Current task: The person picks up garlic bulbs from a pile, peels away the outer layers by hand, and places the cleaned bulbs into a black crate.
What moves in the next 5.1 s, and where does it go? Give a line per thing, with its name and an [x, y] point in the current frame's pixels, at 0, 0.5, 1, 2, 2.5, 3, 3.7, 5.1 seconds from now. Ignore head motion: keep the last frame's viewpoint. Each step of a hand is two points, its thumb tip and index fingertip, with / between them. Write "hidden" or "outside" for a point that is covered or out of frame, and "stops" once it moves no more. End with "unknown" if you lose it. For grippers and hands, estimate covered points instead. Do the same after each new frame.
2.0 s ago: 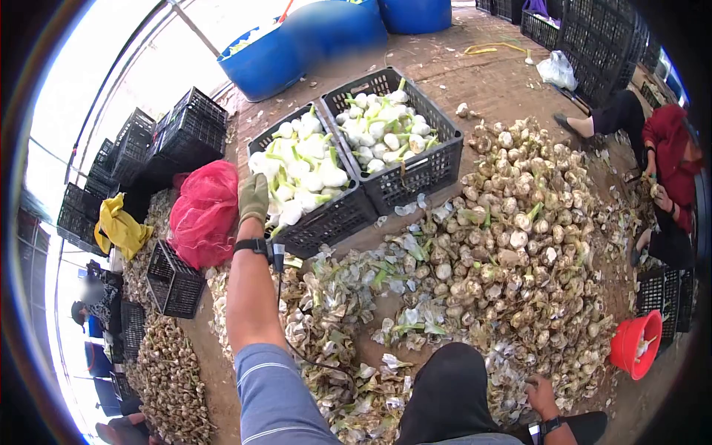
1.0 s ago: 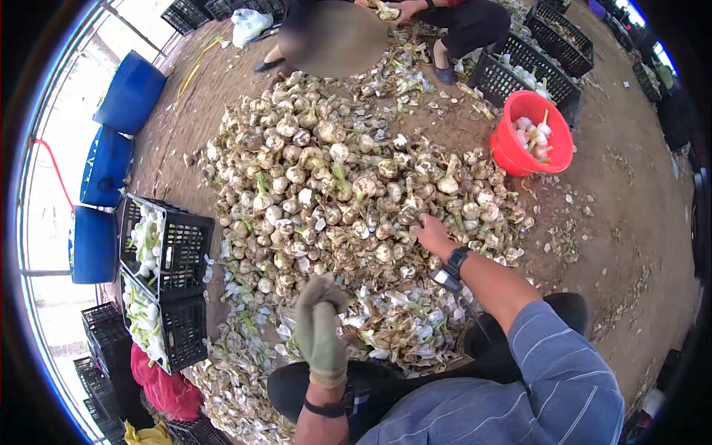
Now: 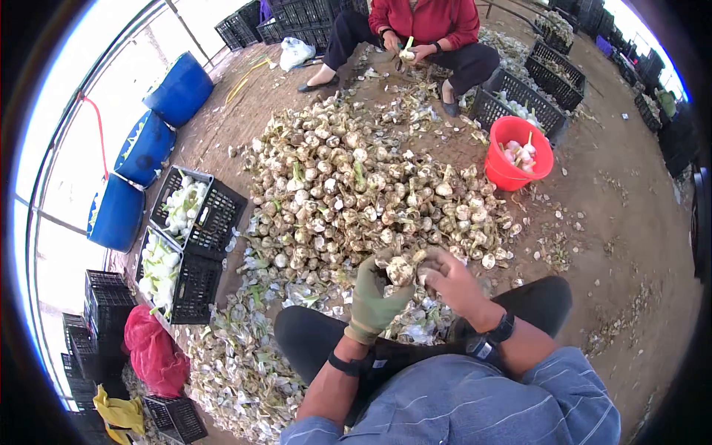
garlic bulb: [399, 270] [395, 308] [391, 312] [394, 319] [394, 314] [389, 315] [395, 321] [373, 318]
left hand: [409, 287]/[389, 255] [401, 318]/[384, 302] [401, 326]/[382, 294] [393, 334]/[402, 313] [391, 326]/[396, 299] [385, 320]/[387, 297] [389, 318]/[396, 301] [389, 321]/[388, 304]
right hand: [422, 268]/[419, 255] [411, 302]/[408, 292] [413, 309]/[408, 300] [426, 289]/[433, 279] [425, 279]/[425, 275] [415, 313]/[413, 294] [410, 321]/[410, 311] [387, 323]/[387, 315]

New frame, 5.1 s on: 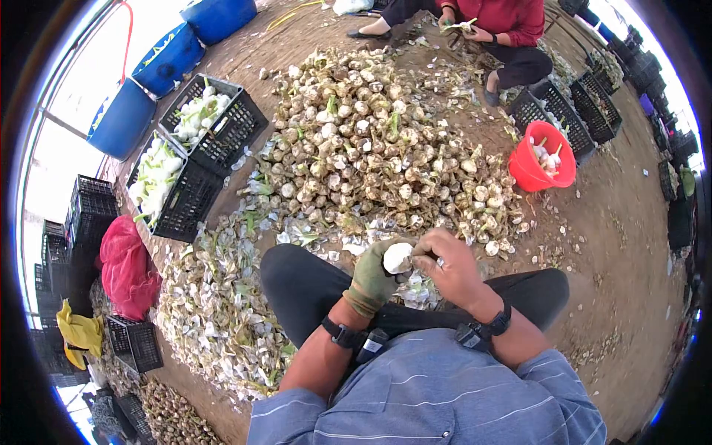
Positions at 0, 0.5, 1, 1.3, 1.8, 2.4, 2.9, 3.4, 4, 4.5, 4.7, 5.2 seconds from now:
garlic bulb: [398, 258] [388, 245] [388, 243] [339, 219] [150, 205] hidden hidden hidden hidden hidden hidden hidden
garlic bulb: hidden hidden hidden hidden hidden hidden [417, 218] [399, 183] [416, 243] [414, 262] [423, 264] [425, 277]
left hand: [412, 266]/[415, 248] [372, 232]/[388, 231] [380, 236]/[387, 225] [316, 221]/[327, 204] [145, 210]/[151, 204] [240, 139]/[249, 132] [365, 182]/[360, 175] [394, 183]/[389, 180] [416, 265]/[403, 233] [415, 289]/[399, 258] [425, 289]/[411, 259] [439, 289]/[429, 258]
right hand: [416, 265]/[419, 256] [416, 278]/[411, 273] [400, 248]/[403, 243] [376, 272]/[380, 272] [412, 271]/[419, 272] [434, 253]/[439, 255] [418, 219]/[429, 218] [405, 195]/[407, 183] [433, 231]/[425, 219] [429, 255]/[424, 234] [431, 257]/[425, 236] [438, 270]/[433, 259]

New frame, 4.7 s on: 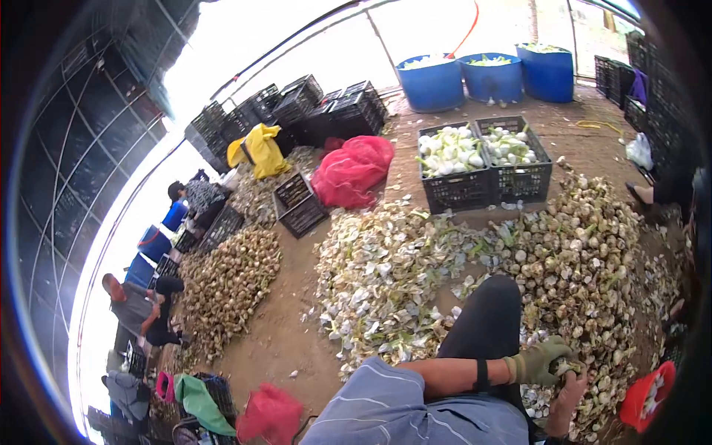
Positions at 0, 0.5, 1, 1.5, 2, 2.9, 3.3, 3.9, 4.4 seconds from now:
garlic bulb: [565, 367] [561, 374] [562, 368] [555, 379] [562, 374] [554, 374] [564, 366] [553, 363] [553, 368]
left hand: [557, 378]/[569, 354] [562, 385]/[576, 363] [563, 377]/[571, 365] [550, 382]/[565, 374] [556, 371]/[567, 369] [561, 365]/[555, 376] [560, 369]/[570, 357] [554, 357]/[567, 360] [562, 362]/[560, 370]
right hand: [570, 369]/[576, 357] [565, 380]/[570, 372] [567, 381]/[570, 374] [586, 380]/[588, 377] [578, 386]/[586, 374] [566, 383]/[570, 380] [565, 382]/[568, 380] [587, 387]/[582, 383] [564, 377]/[568, 369]

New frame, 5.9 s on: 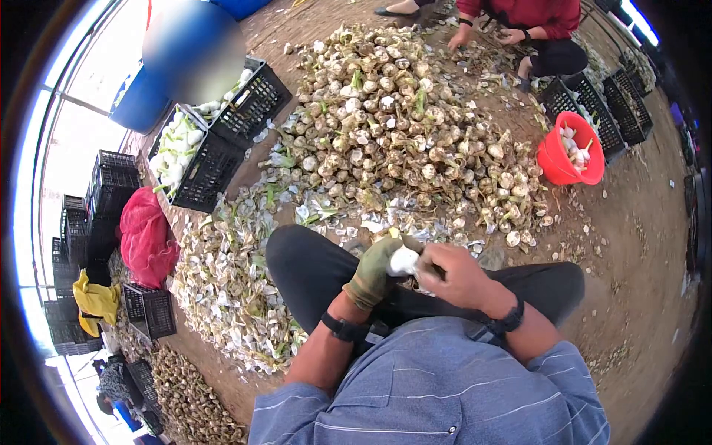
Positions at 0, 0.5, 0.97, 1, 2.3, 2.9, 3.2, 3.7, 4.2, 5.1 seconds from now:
garlic bulb: [404, 261] [392, 257] [258, 191] [239, 185] hidden hidden hidden hidden hidden hidden
garlic bulb: hidden hidden hidden hidden hidden [449, 163] [432, 151] [451, 190] [448, 239] [429, 268]
left hand: [404, 251]/[414, 248] [385, 234]/[408, 230] [245, 185]/[254, 175] [228, 179]/[234, 170] [289, 92]/[313, 82] [394, 130]/[394, 129] [428, 141]/[415, 130] [463, 211]/[450, 165] [457, 260]/[450, 217] [424, 271]/[440, 248]
right hand: [422, 277]/[424, 271] [423, 255]/[417, 238] [398, 224]/[400, 222] [399, 220]/[402, 218] [461, 229]/[465, 234] [449, 167]/[455, 160] [453, 152]/[452, 152] [468, 185]/[461, 173] [460, 237]/[451, 219] [476, 238]/[474, 228]

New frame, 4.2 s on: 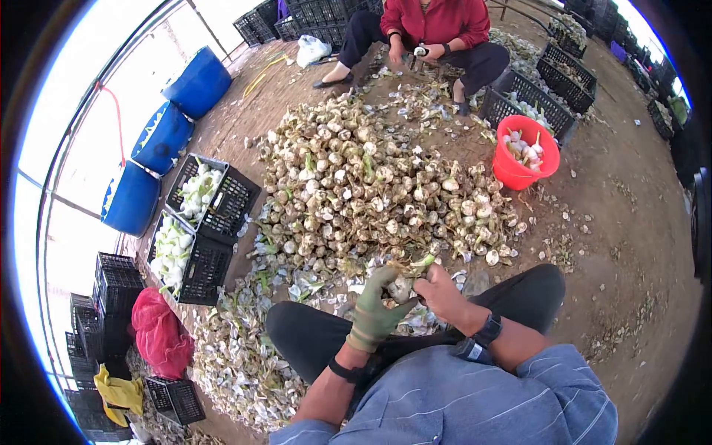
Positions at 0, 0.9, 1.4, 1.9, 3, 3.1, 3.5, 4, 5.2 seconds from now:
garlic bulb: [399, 287] [390, 315] [385, 309] [382, 313] [374, 317] [370, 316] [350, 300] [231, 264] hidden
left hand: [413, 301]/[394, 269] [385, 318]/[397, 296] [387, 310]/[390, 295] [381, 320]/[386, 298] [379, 328]/[377, 305] [376, 327]/[373, 302] [357, 313]/[338, 284] [231, 271]/[228, 258] [302, 210]/[303, 203]
right hand: [410, 282]/[399, 269] [422, 279]/[420, 271] [399, 312]/[397, 299] [400, 304]/[400, 299] [376, 288]/[379, 281] [386, 269]/[390, 263] [358, 309]/[359, 287] [319, 287]/[318, 278] [392, 226]/[400, 221]

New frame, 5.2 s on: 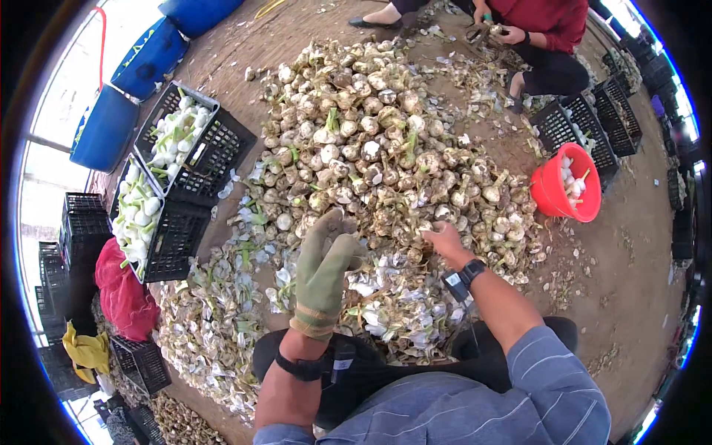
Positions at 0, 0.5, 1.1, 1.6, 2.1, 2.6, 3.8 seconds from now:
garlic bulb: [424, 230] [411, 301] [436, 358] [443, 380] [436, 385] [432, 394] [415, 385]
left hand: [346, 239]/[342, 216] [431, 324]/[422, 282] [435, 375]/[447, 358] [455, 401]/[456, 359] [432, 393]/[441, 358] [428, 409]/[442, 371] [414, 393]/[422, 369]
right hand: [424, 233]/[431, 226] [437, 298]/[434, 276] [443, 346]/[444, 335] [461, 369]/[457, 354] [461, 389]/[458, 387] [487, 345]/[481, 328] [442, 375]/[448, 363]

